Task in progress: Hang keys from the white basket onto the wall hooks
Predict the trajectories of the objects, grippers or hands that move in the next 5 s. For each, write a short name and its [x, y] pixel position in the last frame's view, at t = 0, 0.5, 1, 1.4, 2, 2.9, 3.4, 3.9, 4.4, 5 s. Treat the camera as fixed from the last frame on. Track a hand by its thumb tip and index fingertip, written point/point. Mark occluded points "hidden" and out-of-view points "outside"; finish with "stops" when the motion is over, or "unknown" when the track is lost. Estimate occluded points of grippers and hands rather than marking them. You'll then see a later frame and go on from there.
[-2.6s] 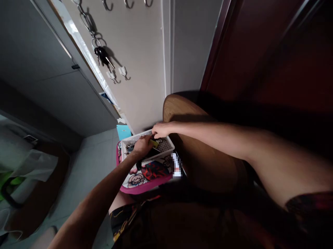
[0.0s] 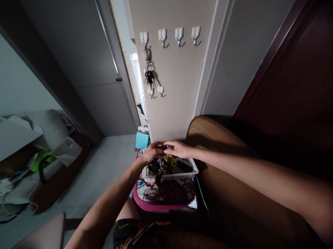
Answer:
key bunch with silver clip and round black fob: [161, 152] [165, 145] [166, 145] [167, 142] [168, 128] [166, 67] [164, 68] stops
left hand: [163, 152]/[165, 144] [158, 142]/[164, 144] [163, 146]/[162, 144] [167, 142]/[165, 140] [168, 116]/[169, 116] [158, 115]/[160, 113] [155, 160]/[158, 155] [155, 159]/[159, 153] [156, 154]/[159, 152] [167, 152]/[170, 152]
right hand: [165, 152]/[161, 147] [168, 136]/[164, 139] [169, 139]/[167, 142] [169, 143]/[167, 141] [167, 118]/[165, 121] [168, 63]/[168, 66] [176, 161]/[173, 161] [174, 161]/[172, 159] [175, 161]/[173, 158] [170, 155]/[170, 154]

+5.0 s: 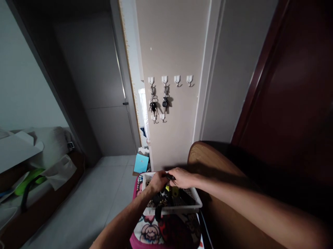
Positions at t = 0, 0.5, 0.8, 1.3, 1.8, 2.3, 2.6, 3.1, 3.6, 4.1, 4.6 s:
small bunch of black-headed keys: hidden hidden hidden hidden hidden hidden [169, 176] [168, 167] [167, 166] [169, 162] [170, 159]
left hand: [168, 179]/[170, 178] [169, 183]/[169, 176] [161, 189]/[162, 182] [157, 192]/[160, 190] [154, 201]/[161, 199] [158, 188]/[161, 189] [168, 177]/[168, 176] [165, 173]/[166, 167] [167, 170]/[168, 163] [164, 162]/[166, 164] [166, 154]/[166, 154]
right hand: [171, 183]/[170, 181] [168, 177]/[168, 177] [170, 169]/[173, 174] [177, 187]/[176, 189] [180, 189]/[178, 188] [180, 188]/[179, 188] [169, 185]/[168, 180] [170, 172]/[167, 171] [168, 168]/[169, 169] [171, 164]/[170, 163] [173, 161]/[173, 162]

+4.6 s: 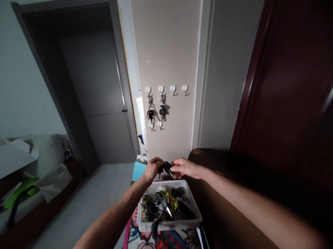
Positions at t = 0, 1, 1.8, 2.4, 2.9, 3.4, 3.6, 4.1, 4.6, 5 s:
small bunch of black-headed keys: [167, 168] [177, 131] [175, 100] stops
left hand: [163, 163]/[163, 163] [172, 132]/[172, 129] [166, 125]/[167, 122] [157, 184]/[159, 179] [156, 202]/[160, 192] [160, 199]/[163, 194] [161, 196]/[163, 193] [166, 185]/[166, 180] [167, 181]/[168, 182] [167, 174]/[166, 176]
right hand: [170, 169]/[170, 171] [176, 125]/[175, 127] [175, 94]/[174, 96] [172, 171]/[169, 168] [182, 202]/[178, 200] [178, 205]/[175, 204] [176, 206]/[173, 205] [170, 190]/[168, 190] [171, 178]/[167, 181] [168, 177]/[167, 177]

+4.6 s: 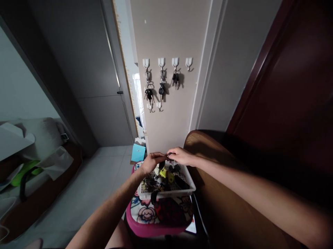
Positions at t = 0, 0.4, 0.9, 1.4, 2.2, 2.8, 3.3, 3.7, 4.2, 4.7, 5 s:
key bunch with large black oval heads: [166, 159] [162, 161] [174, 139] [189, 77] [188, 80] stops
left hand: [166, 159]/[167, 160] [166, 153]/[165, 155] [172, 139]/[170, 138] [176, 120]/[177, 119] [157, 157]/[157, 155] [151, 178]/[155, 173] [145, 174]/[149, 174] [149, 173]/[150, 171] [153, 185]/[157, 182] [151, 183]/[155, 178] [150, 177]/[154, 173]
right hand: [170, 157]/[166, 159] [167, 156]/[166, 156] [175, 130]/[175, 132] [191, 67]/[189, 70] [171, 138]/[169, 138] [177, 180]/[174, 180] [176, 180]/[174, 178] [176, 179]/[174, 177] [177, 181]/[174, 179] [176, 180]/[173, 178] [175, 179]/[172, 176]

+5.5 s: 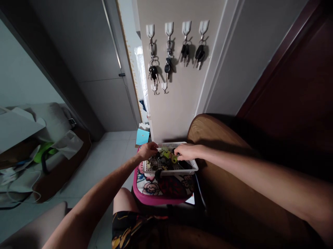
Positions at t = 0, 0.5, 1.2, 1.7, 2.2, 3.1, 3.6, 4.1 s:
small key ring with round black head: hidden hidden hidden hidden hidden hidden [170, 157] [172, 133]
keychain with black strap: [158, 174] [158, 174] [158, 174] [158, 174] [159, 171] [146, 158] stops
left hand: [155, 153]/[158, 149] [152, 157]/[159, 154] [163, 148]/[166, 145] [162, 140]/[164, 137] [166, 168]/[164, 169] [158, 152]/[163, 149] [169, 155]/[172, 153] [171, 137]/[171, 132]
right hand: [179, 160]/[176, 158] [179, 160]/[177, 158] [171, 153]/[168, 150] [173, 150]/[169, 147] [177, 166]/[174, 164] [185, 155]/[179, 152] [179, 149]/[178, 150] [174, 129]/[174, 132]

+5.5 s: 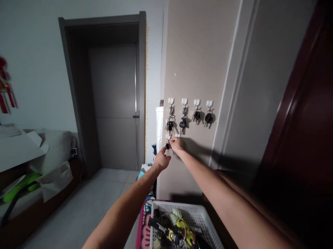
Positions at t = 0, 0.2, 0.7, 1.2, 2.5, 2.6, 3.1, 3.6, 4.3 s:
left hand: [169, 158]/[166, 148] [168, 164]/[166, 154] [172, 223]/[175, 211] [175, 244]/[174, 230] [162, 223]/[167, 218] [160, 224]/[164, 216] [164, 235]/[163, 225] [162, 204]/[162, 211] [168, 198]/[169, 204]
right hand: [169, 142]/[166, 141] [170, 145]/[168, 144] [197, 231]/[192, 228] [195, 245]/[190, 235] [189, 236]/[188, 230] [191, 240]/[186, 228] [198, 226]/[196, 232] [201, 226]/[194, 229] [204, 227]/[196, 226]

